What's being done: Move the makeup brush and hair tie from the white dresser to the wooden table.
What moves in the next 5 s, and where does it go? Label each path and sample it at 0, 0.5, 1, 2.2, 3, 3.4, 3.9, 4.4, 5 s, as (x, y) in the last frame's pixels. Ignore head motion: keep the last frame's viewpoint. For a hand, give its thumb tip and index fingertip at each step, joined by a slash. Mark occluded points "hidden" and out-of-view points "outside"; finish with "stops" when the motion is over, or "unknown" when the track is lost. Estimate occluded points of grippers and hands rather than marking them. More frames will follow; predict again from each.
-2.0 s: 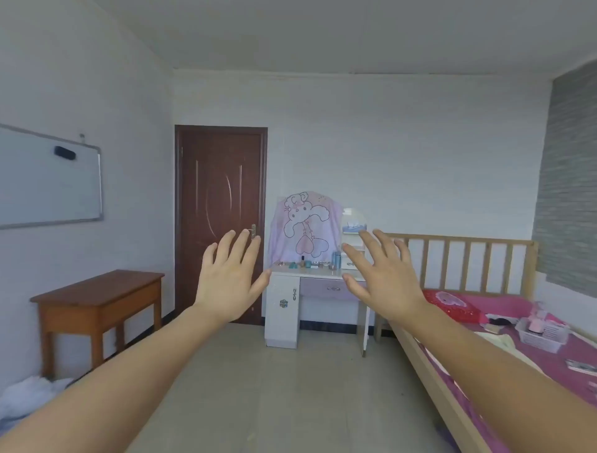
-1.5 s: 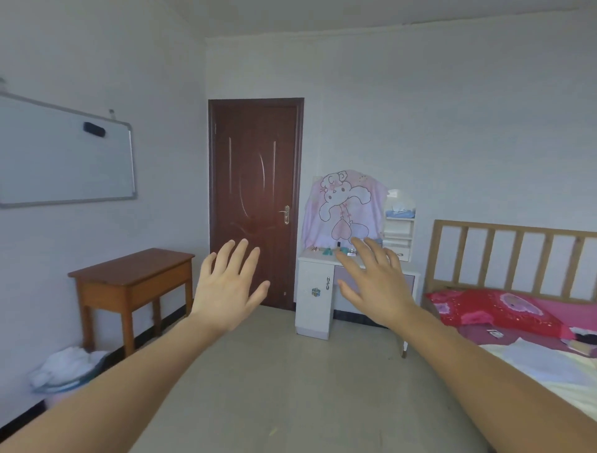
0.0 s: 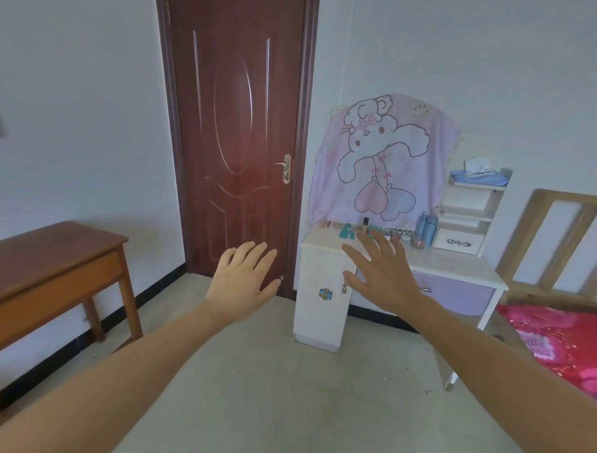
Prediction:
gold and brown makeup brushes: (326, 224) (326, 224) (326, 224) (326, 224) (326, 224) (326, 223) (324, 224) (323, 223) (312, 209)
left hand: (275, 278)/(266, 260) (298, 236)/(294, 233) (304, 211)/(295, 211) (314, 218)/(312, 216) (329, 234)/(324, 227) (325, 226)/(322, 224) (321, 227)/(319, 227) (321, 225)/(319, 225) (312, 212)/(312, 209)
right hand: (349, 269)/(353, 254) (351, 229)/(357, 239) (339, 220)/(340, 221) (332, 223)/(334, 223) (333, 215)/(336, 224) (328, 232)/(335, 230) (335, 227)/(335, 226) (338, 225)/(337, 223) (330, 217)/(329, 215)

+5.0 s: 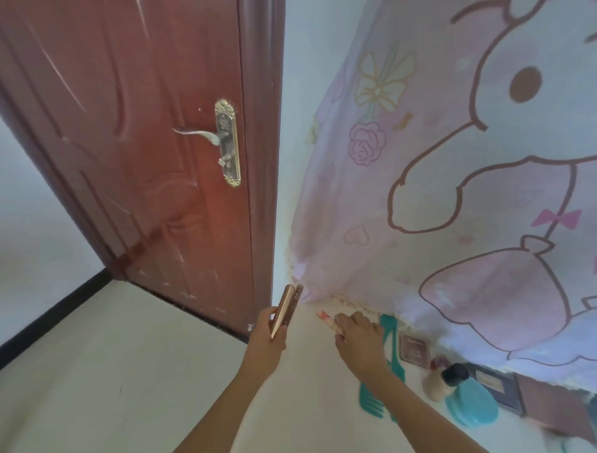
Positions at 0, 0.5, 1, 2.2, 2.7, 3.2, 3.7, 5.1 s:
gold and brown makeup brushes: (285, 310) outside hidden hidden hidden hidden hidden hidden
pink makeup tube: (329, 321) (150, 429) hidden hidden hidden hidden hidden hidden
left hand: (283, 326)/(283, 310) outside unknown
right hand: (340, 334)/(338, 319) outside/(169, 452) unknown

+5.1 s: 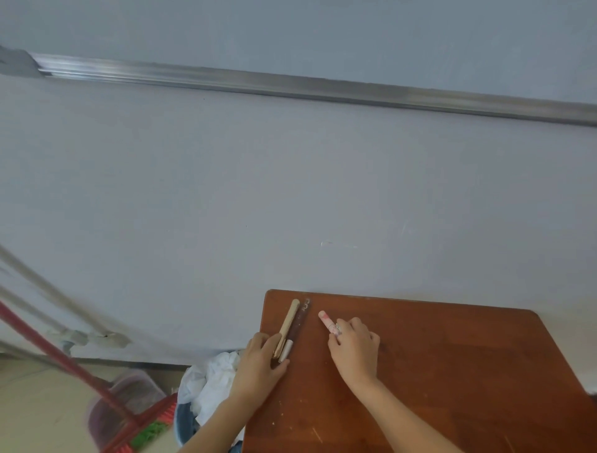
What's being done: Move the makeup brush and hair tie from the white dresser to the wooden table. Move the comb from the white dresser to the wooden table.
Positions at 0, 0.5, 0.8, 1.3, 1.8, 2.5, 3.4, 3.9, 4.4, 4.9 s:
gold and brown makeup brushes: (291, 329) (301, 322) (300, 326) (295, 322) (291, 321) (291, 321) (291, 321) hidden hidden hidden
pink makeup tube: (327, 322) (325, 311) (317, 306) (305, 305) (306, 312) (306, 312) (306, 312) hidden hidden hidden
beige scrunchie hair tie: (340, 328) (329, 323) (322, 320) (312, 316) (326, 305) (326, 310) (326, 310) hidden hidden hidden
left hand: (287, 353)/(282, 328) (301, 371)/(290, 350) (302, 364)/(295, 339) (289, 352)/(288, 330) (290, 362)/(280, 332) (284, 370)/(270, 346) outside unknown
right hand: (329, 353)/(331, 341) (327, 314)/(328, 312) (313, 312)/(319, 295) (307, 312)/(305, 297) (321, 351)/(317, 323) (327, 363)/(327, 343) outside unknown

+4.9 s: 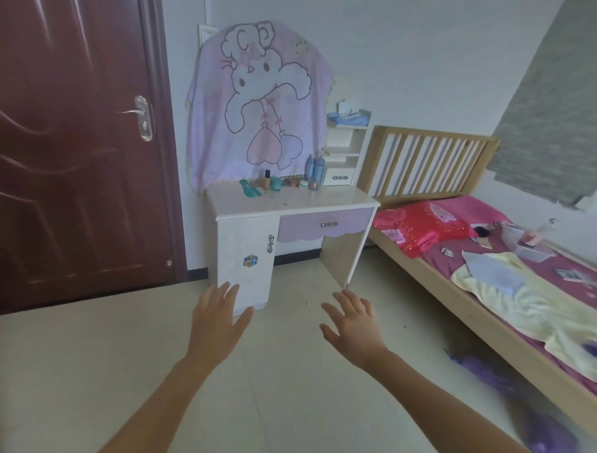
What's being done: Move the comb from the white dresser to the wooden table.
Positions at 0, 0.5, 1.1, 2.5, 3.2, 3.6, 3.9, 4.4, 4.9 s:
teal wide-tooth comb: (246, 188) (246, 188) (246, 188) (246, 188) (240, 184) (239, 181) (234, 182) (215, 180) (219, 200)
teal rat-tail comb: (255, 190) (255, 190) (255, 190) (255, 190) (253, 190) (252, 193) (251, 188) (234, 179) (226, 195)
left hand: (251, 305)/(236, 293) (287, 248)/(271, 251) (280, 212)/(263, 214) (257, 202)/(249, 198) (242, 191)/(234, 189) (240, 187)/(233, 186) (236, 188)/(229, 187) (222, 190)/(211, 187) (235, 210)/(220, 209)
right hand: (324, 325)/(327, 317) (330, 269)/(332, 270) (309, 220)/(307, 215) (260, 188)/(258, 190) (251, 189)/(251, 186) (251, 190)/(252, 190) (247, 185)/(250, 184) (234, 177)/(232, 177) (230, 195)/(223, 195)

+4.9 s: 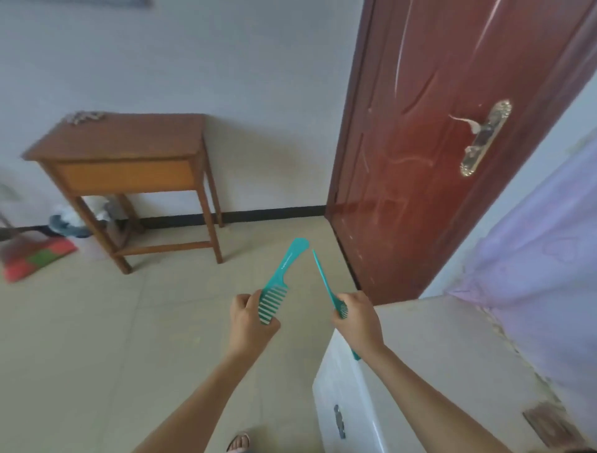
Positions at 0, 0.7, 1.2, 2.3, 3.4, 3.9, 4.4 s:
teal wide-tooth comb: (280, 281) outside outside (8, 145) (77, 111) (87, 109) (84, 109)
teal rat-tail comb: (336, 303) outside outside (53, 150) (113, 114) stops
left hand: (271, 318)/(264, 288) outside outside (12, 165)/(12, 159) (81, 126)/(75, 122) (95, 123)/(89, 123) (90, 118)/(83, 120)
right hand: (335, 309)/(334, 298) outside outside (52, 152)/(59, 150) (111, 114)/(117, 114) (117, 114)/(123, 115) (112, 114)/(118, 115)

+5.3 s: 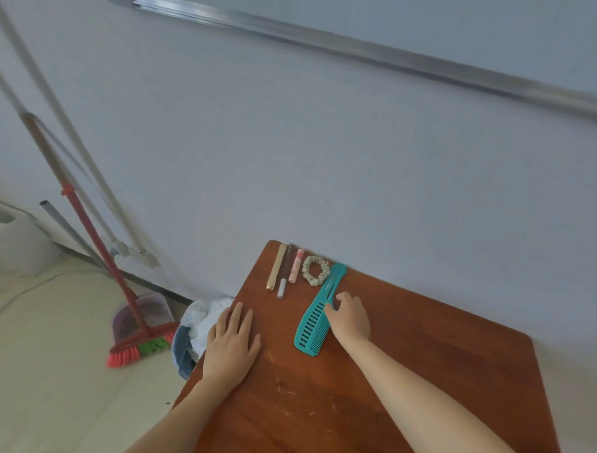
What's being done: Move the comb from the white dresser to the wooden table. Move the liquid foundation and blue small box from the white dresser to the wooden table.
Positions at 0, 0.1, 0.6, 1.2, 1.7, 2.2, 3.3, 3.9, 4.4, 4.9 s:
left hand: (262, 328)/(250, 303) (263, 328)/(250, 303) (323, 341)/(318, 325) unknown
right hand: (329, 299)/(337, 295) (335, 306)/(341, 297) (389, 396)/(405, 386) unknown

